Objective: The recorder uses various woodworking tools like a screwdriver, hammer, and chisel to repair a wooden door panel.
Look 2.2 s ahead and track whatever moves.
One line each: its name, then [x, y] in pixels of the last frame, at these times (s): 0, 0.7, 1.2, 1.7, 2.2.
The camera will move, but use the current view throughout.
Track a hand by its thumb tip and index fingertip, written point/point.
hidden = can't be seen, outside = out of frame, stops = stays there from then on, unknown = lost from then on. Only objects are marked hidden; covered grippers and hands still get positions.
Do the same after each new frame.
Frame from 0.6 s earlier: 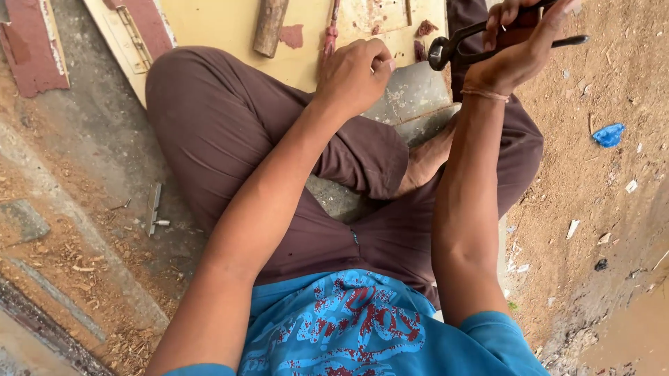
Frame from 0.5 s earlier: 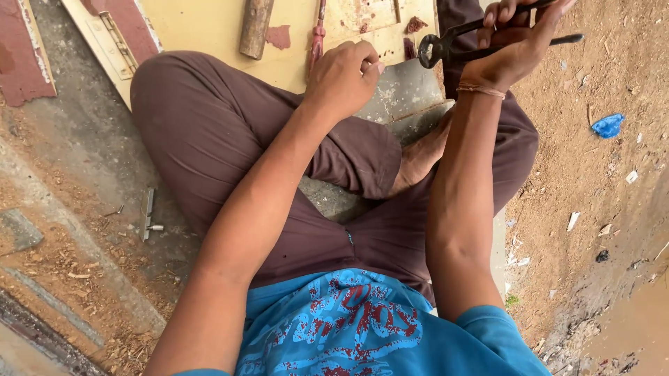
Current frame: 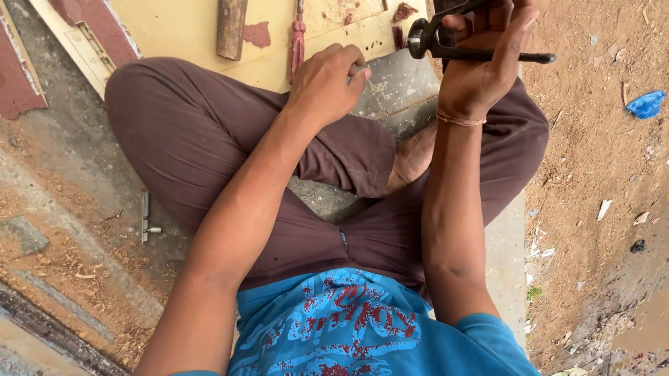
black metal pincers: [462, 35] [467, 24] [465, 38] [503, 46] [519, 48]
left hand: [366, 73]/[357, 68] [365, 68]/[358, 64] [375, 69]/[371, 53] [404, 46]/[409, 30] [418, 42]/[415, 31]
right hand: [536, 32]/outside outside [561, 17]/outside [587, 51]/[551, 33] [588, 48]/[559, 26]

